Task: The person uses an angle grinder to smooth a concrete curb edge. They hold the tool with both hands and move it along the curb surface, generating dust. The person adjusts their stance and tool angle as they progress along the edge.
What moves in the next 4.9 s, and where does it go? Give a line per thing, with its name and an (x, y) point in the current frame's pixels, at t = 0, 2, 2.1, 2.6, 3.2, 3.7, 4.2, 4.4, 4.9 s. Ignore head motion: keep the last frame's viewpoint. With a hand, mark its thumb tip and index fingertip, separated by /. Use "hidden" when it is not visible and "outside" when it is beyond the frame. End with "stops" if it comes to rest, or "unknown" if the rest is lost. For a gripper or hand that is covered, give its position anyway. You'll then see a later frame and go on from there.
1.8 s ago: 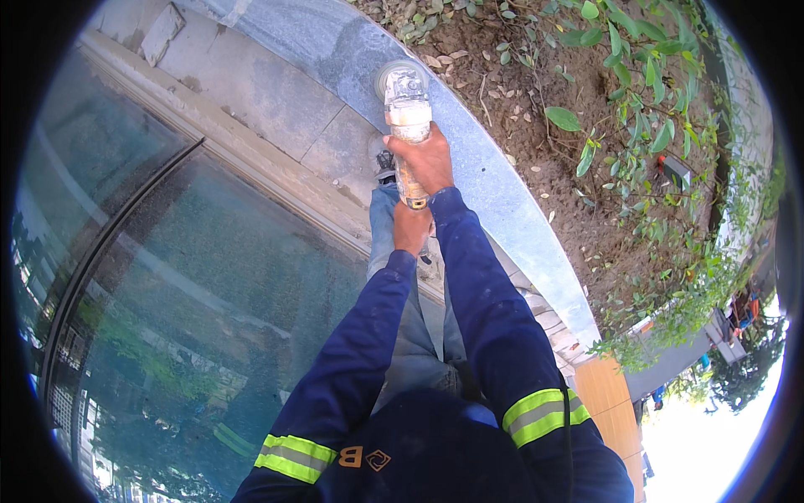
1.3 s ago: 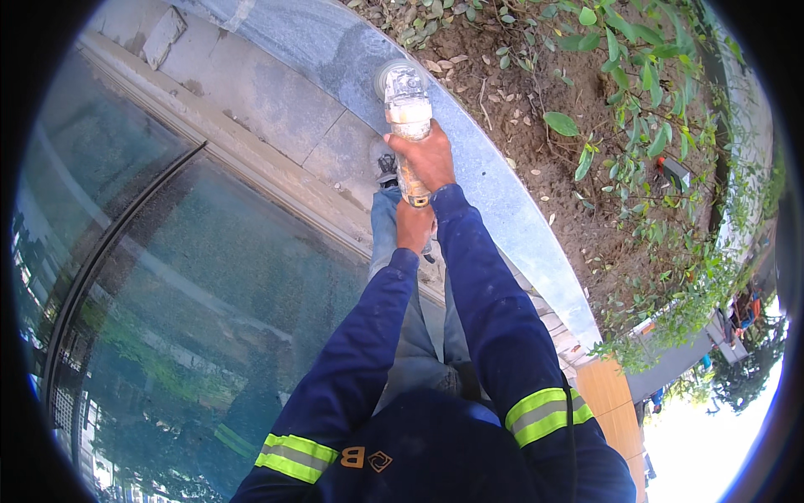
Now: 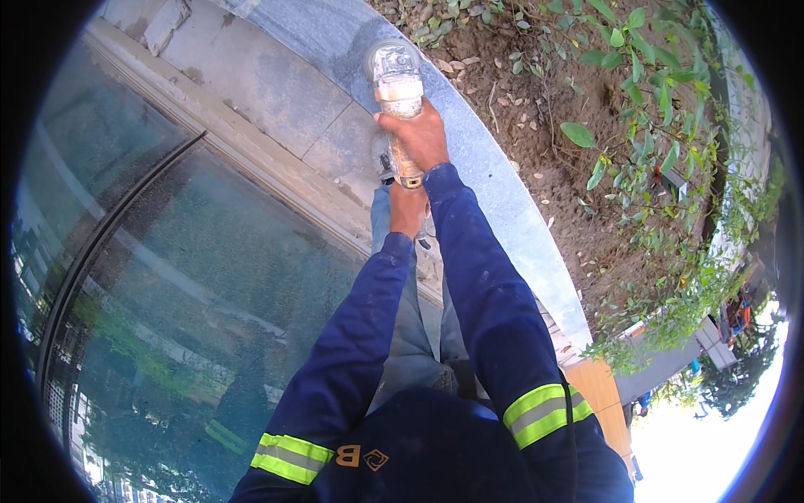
dusty angle grinder: (400, 99) (413, 108) (410, 105) (410, 105) (427, 148) (393, 137) (438, 134) (412, 149) (444, 139)
left hand: (425, 183)/(426, 182) (429, 193)/(426, 190) (428, 191)/(426, 188) (429, 190)/(429, 189) (440, 224)/(435, 218) (427, 215)/(421, 211) (446, 215)/(443, 213) (435, 224)/(432, 221) (446, 221)/(443, 217)
right hand: (378, 118)/(401, 108) (390, 126)/(410, 115) (389, 125)/(408, 114) (388, 126)/(408, 114) (405, 165)/(427, 155) (376, 158)/(404, 146) (413, 150)/(437, 141) (393, 167)/(420, 156) (419, 153)/(440, 144)

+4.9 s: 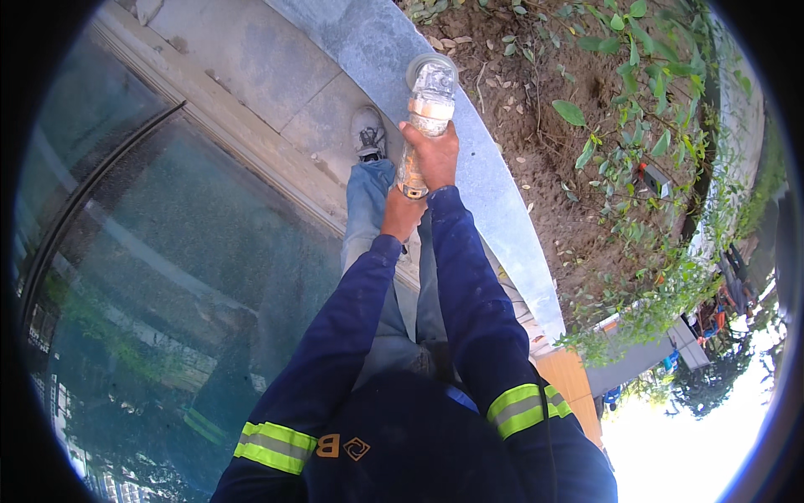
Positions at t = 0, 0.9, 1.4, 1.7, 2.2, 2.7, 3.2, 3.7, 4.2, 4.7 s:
dusty angle grinder: (428, 116) (427, 148) (382, 133) (386, 127) (441, 155) (418, 144) (421, 130) (443, 133) (437, 157) (424, 153)
left hand: (425, 198)/(422, 195) (421, 223)/(423, 218) (376, 206)/(374, 198) (383, 194)/(381, 190) (428, 220)/(422, 214) (431, 217)/(424, 209) (435, 205)/(429, 201) (444, 206)/(437, 202) (440, 224)/(434, 217) (434, 222)/(428, 216)
right hand: (403, 127)/(424, 120) (404, 158)/(428, 153) (378, 160)/(411, 144) (395, 149)/(434, 134) (410, 163)/(443, 157) (393, 161)/(427, 151) (398, 149)/(432, 140) (414, 146)/(448, 141) (412, 170)/(445, 162) (399, 170)/(433, 159)

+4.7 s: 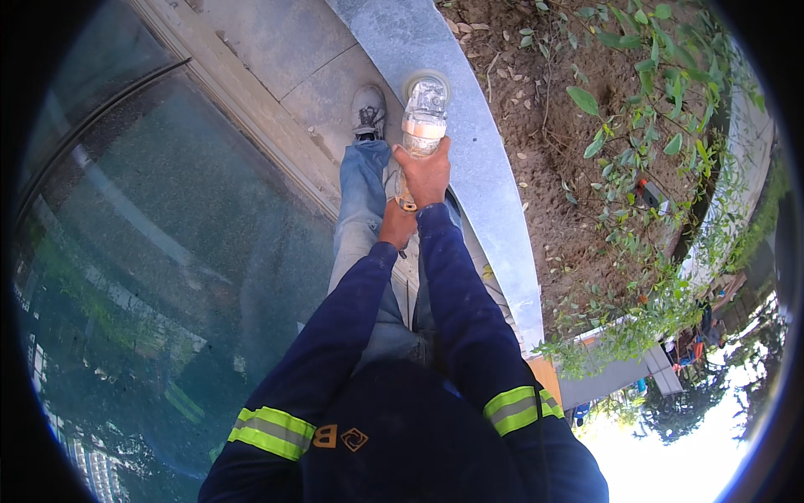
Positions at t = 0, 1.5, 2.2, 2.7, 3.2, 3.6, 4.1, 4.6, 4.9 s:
dusty angle grinder: (422, 133) (435, 131) (428, 125) (408, 115) (421, 103) (438, 123) (418, 113) (403, 91) (433, 110)
left hand: (424, 207)/(419, 200) (431, 204)/(427, 201) (433, 198)/(428, 196) (427, 191)/(421, 190) (433, 181)/(429, 181) (436, 197)/(432, 194) (426, 189)/(422, 189) (421, 170)/(416, 172) (432, 187)/(426, 188)
right hand: (394, 146)/(431, 140) (409, 141)/(443, 137) (401, 138)/(438, 131) (386, 135)/(423, 125) (395, 123)/(433, 115) (408, 136)/(444, 129) (390, 127)/(430, 118) (377, 110)/(417, 99) (398, 122)/(439, 114)

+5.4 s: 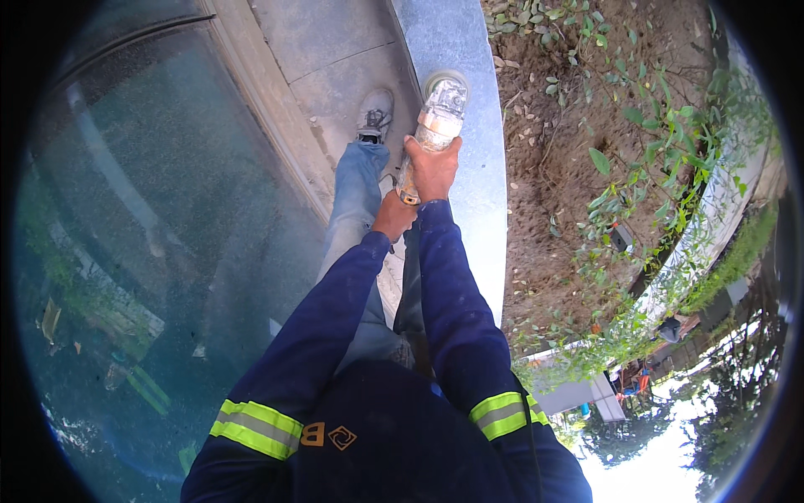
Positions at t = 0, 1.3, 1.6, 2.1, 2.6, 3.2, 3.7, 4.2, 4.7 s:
dusty angle grinder: (437, 128) (435, 119) (453, 102) (450, 123) (435, 112) (447, 92) (473, 97) (470, 122) (445, 118)
left hand: (422, 202)/(418, 201) (424, 195)/(418, 195) (439, 180)/(431, 179) (434, 195)/(425, 195) (423, 188)/(418, 187) (429, 171)/(422, 170) (433, 172)/(427, 165) (435, 188)/(428, 179) (418, 190)/(412, 186)
right hand: (409, 136)/(444, 136) (408, 128)/(442, 128) (423, 108)/(457, 110) (422, 128)/(455, 131) (409, 119)/(442, 122) (421, 97)/(454, 102) (448, 95)/(474, 100) (443, 121)/(471, 127) (420, 120)/(452, 125)

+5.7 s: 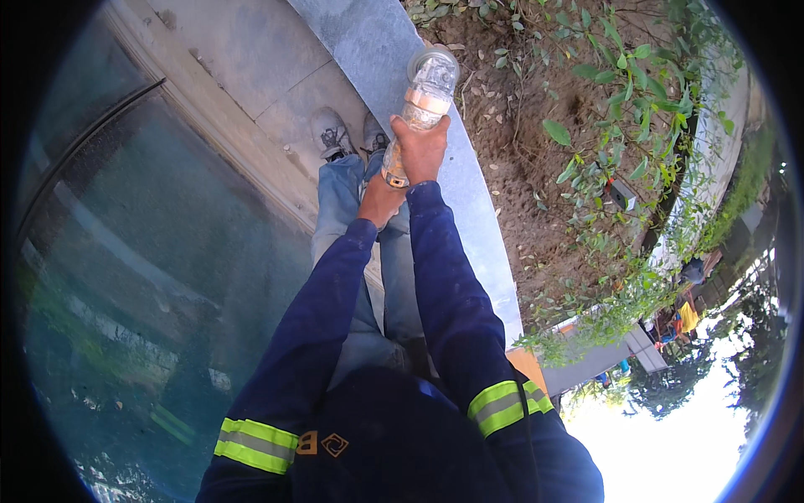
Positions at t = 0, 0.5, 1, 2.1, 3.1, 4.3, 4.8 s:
dusty angle grinder: (423, 108) (432, 123) (418, 121) (410, 103) (428, 122) (432, 127) (405, 135)
left hand: (409, 188)/(403, 185) (413, 198)/(408, 195) (408, 197)/(400, 193) (404, 185)/(399, 183) (410, 197)/(405, 194) (409, 200)/(405, 195) (392, 208)/(388, 206)
right hand: (392, 119)/(426, 117) (401, 129)/(435, 129) (391, 130)/(425, 128) (383, 117)/(418, 114) (399, 130)/(432, 129) (403, 134)/(434, 133) (379, 145)/(414, 144)

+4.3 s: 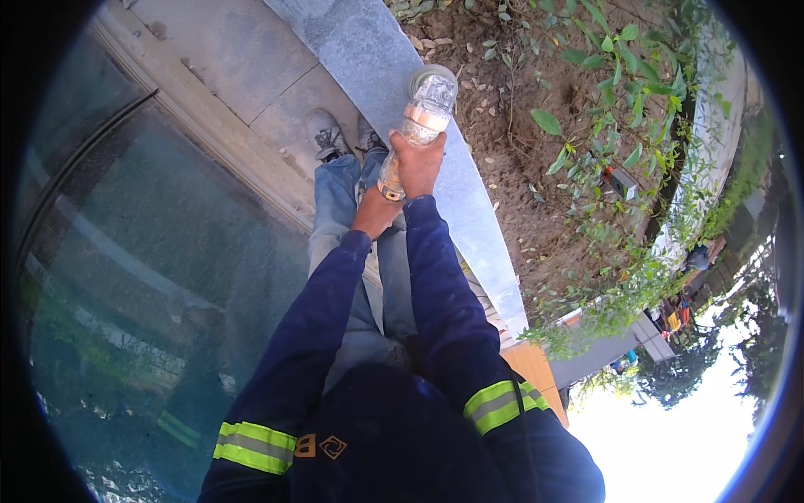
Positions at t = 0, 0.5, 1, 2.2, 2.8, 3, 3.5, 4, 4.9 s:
dusty angle grinder: (423, 123) (396, 133) (385, 117) (401, 116) (396, 121) (400, 147) (400, 135) (408, 125) (386, 135)
left hand: (404, 197)/(400, 192) (387, 206)/(383, 204) (385, 194)/(385, 191) (388, 195)/(390, 190) (389, 196)/(388, 194) (388, 216)/(387, 212) (389, 207)/(389, 205) (394, 200)/(393, 198) (390, 211)/(388, 207)
right hand: (393, 132)/(425, 129) (370, 143)/(406, 141) (360, 132)/(396, 128) (378, 129)/(411, 127) (372, 135)/(407, 133) (376, 156)/(409, 155) (377, 146)/(409, 145) (383, 139)/(414, 139) (361, 153)/(397, 145)

